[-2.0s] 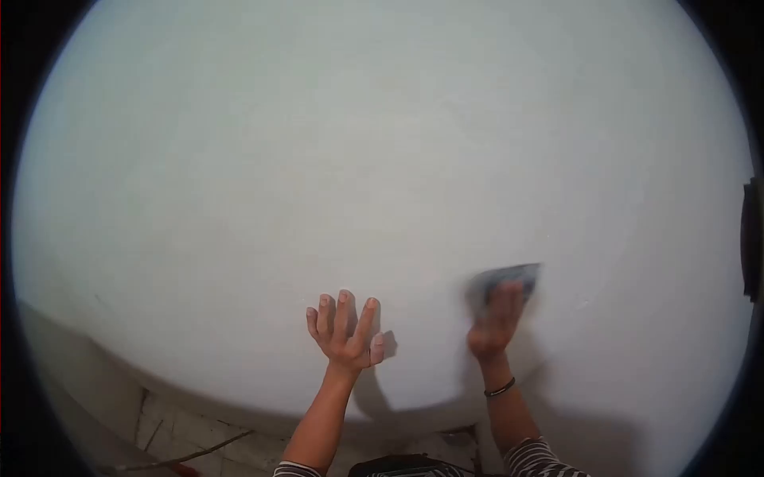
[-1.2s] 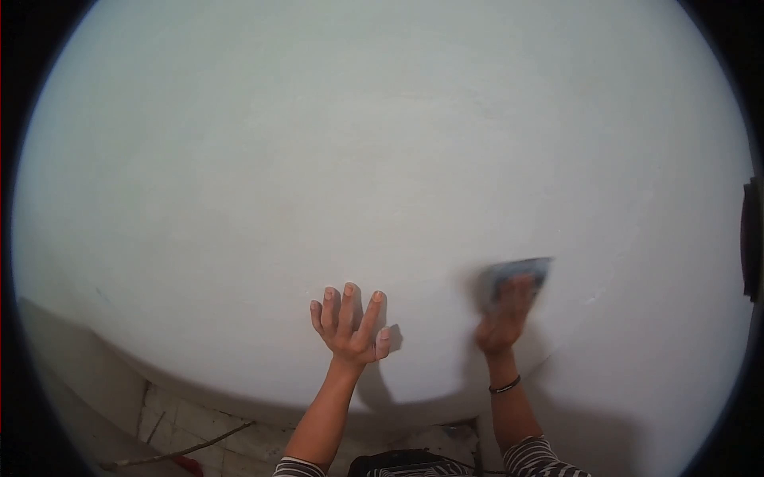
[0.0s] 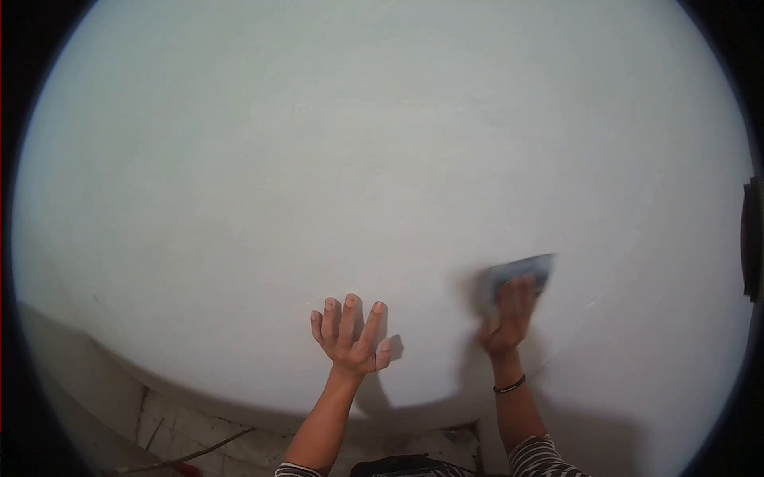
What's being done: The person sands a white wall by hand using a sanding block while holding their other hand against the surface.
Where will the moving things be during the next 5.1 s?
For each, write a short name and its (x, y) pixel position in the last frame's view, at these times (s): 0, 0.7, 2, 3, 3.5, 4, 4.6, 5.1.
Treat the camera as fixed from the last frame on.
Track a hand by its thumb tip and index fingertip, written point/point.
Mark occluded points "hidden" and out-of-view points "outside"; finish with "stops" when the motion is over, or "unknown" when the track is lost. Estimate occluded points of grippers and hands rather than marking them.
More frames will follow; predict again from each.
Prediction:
folded gray sandpaper: (521, 277) (465, 307) (473, 301) (563, 193) (519, 113) (435, 318) (491, 289) (558, 266)
left hand: (383, 340)/(377, 304) (380, 341)/(372, 304) (383, 339)/(375, 303) (378, 337)/(372, 302) (374, 336)/(369, 303) (370, 336)/(371, 307) (366, 336)/(365, 308) (373, 338)/(369, 309)
right hand: (493, 309)/(501, 283) (454, 334)/(463, 308) (457, 326)/(447, 300) (529, 215)/(541, 178) (488, 138)/(475, 94) (428, 335)/(416, 317) (470, 314)/(469, 287) (513, 286)/(532, 257)

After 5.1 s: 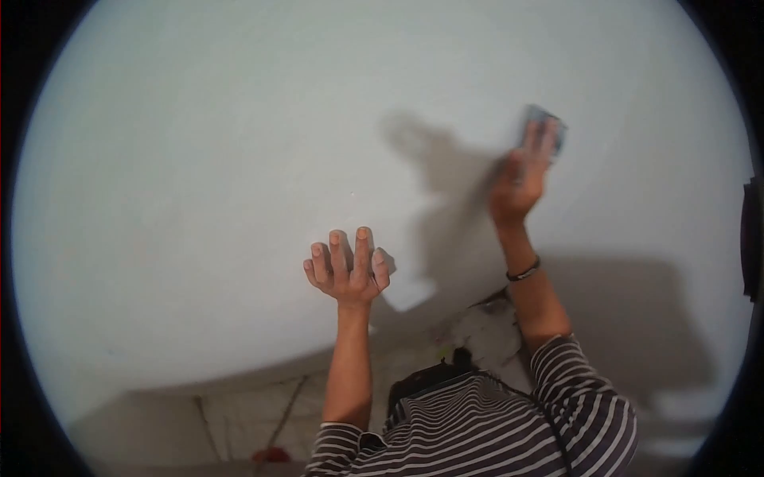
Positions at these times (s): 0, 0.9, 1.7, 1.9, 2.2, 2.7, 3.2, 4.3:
folded gray sandpaper: (543, 134) (453, 208) (492, 189) (514, 183) (469, 195) (509, 167) (506, 164) (535, 148)
left hand: (375, 257)/(359, 230) (384, 245)/(347, 221) (406, 236)/(366, 212) (410, 236)/(366, 212) (407, 235)/(368, 209) (397, 241)/(366, 214) (381, 244)/(357, 215) (383, 248)/(368, 214)
right hand: (500, 161)/(514, 128) (427, 231)/(422, 208) (465, 209)/(469, 181) (485, 205)/(493, 177) (457, 218)/(444, 198) (480, 189)/(490, 161) (466, 181)/(480, 155) (504, 167)/(522, 140)

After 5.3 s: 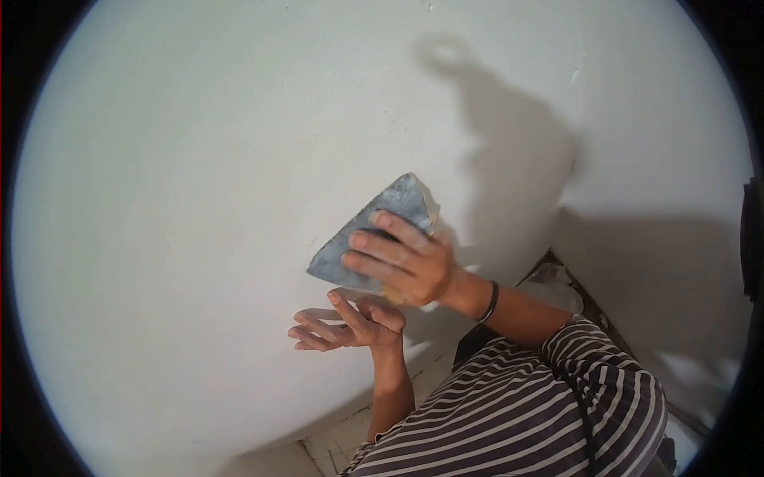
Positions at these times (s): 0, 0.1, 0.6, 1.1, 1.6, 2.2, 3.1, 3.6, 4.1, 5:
folded gray sandpaper: (376, 235) (425, 161) (416, 172) (382, 241) (397, 215) (445, 156) (415, 189) (370, 243) (409, 173) (453, 132)
right hand: (389, 260)/(354, 247) (410, 211)/(389, 177) (393, 228)/(375, 194) (383, 267)/(357, 250) (402, 244)/(376, 223) (418, 206)/(410, 167) (394, 238)/(379, 205) (380, 263)/(353, 246) (400, 215)/(379, 191) (424, 188)/(416, 146)

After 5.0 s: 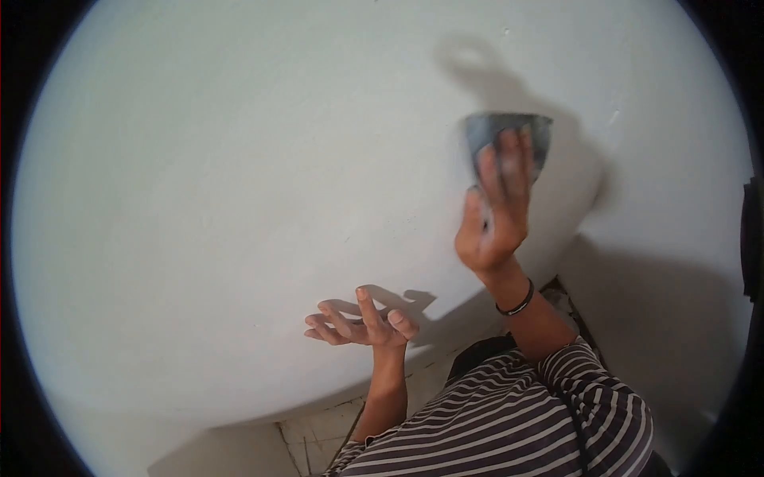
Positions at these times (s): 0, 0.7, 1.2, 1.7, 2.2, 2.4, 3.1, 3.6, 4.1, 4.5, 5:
folded gray sandpaper: (507, 145) (428, 224) (530, 125) (521, 138) (427, 222) (498, 147) (405, 248) (470, 165) (520, 133) (530, 113) (483, 156)
right hand: (469, 195)/(471, 152) (428, 247)/(408, 225) (501, 172)/(516, 129) (486, 188)/(492, 146) (406, 271)/(390, 242) (471, 197)/(473, 153) (405, 277)/(385, 256) (454, 206)/(442, 175) (475, 191)/(481, 148) (486, 170)/(495, 125) (448, 208)/(443, 168)

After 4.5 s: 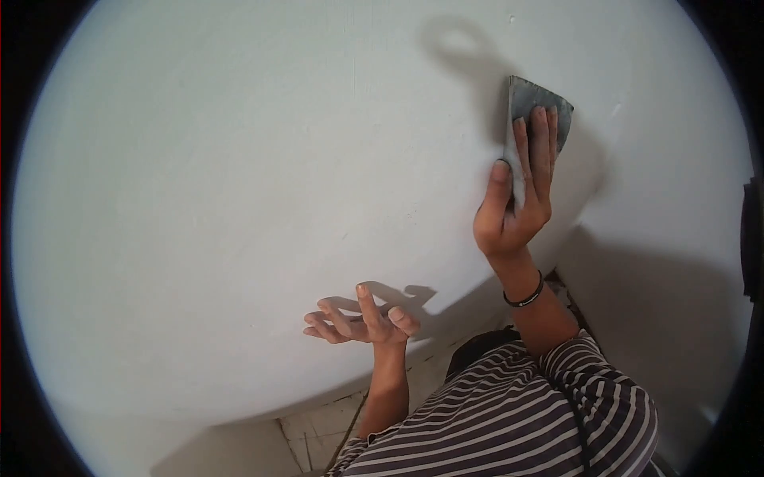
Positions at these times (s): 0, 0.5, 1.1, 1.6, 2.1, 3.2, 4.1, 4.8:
folded gray sandpaper: (537, 116) (488, 159) (410, 235) (506, 132) (519, 136) (451, 179) (501, 127) (413, 240)
right hand: (490, 172)/(501, 128) (451, 211)/(447, 172) (416, 259)/(399, 235) (480, 183)/(477, 145) (482, 186)/(491, 148) (434, 228)/(417, 200) (481, 184)/(476, 146) (423, 269)/(405, 248)

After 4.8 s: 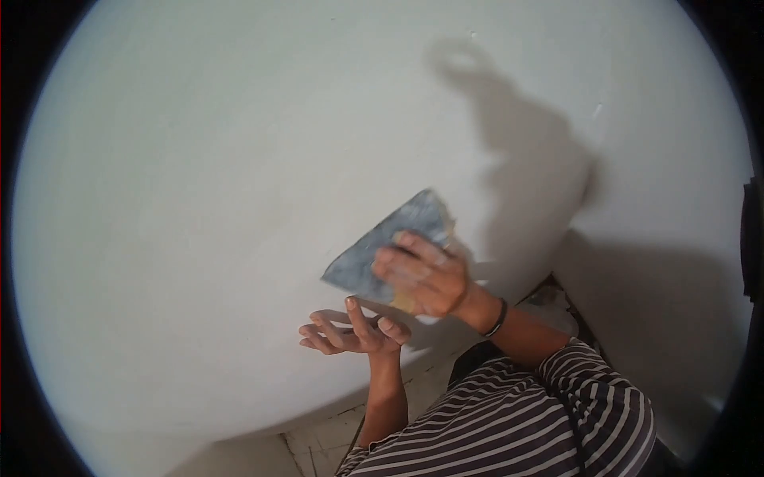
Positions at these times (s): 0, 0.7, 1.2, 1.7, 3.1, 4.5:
folded gray sandpaper: (394, 248) (464, 187) (403, 248) (386, 257) (493, 135) (434, 195)
right hand: (405, 277)/(386, 255) (447, 241)/(436, 210) (410, 283)/(394, 258) (412, 290)/(391, 261) (462, 198)/(463, 157) (424, 256)/(411, 223)

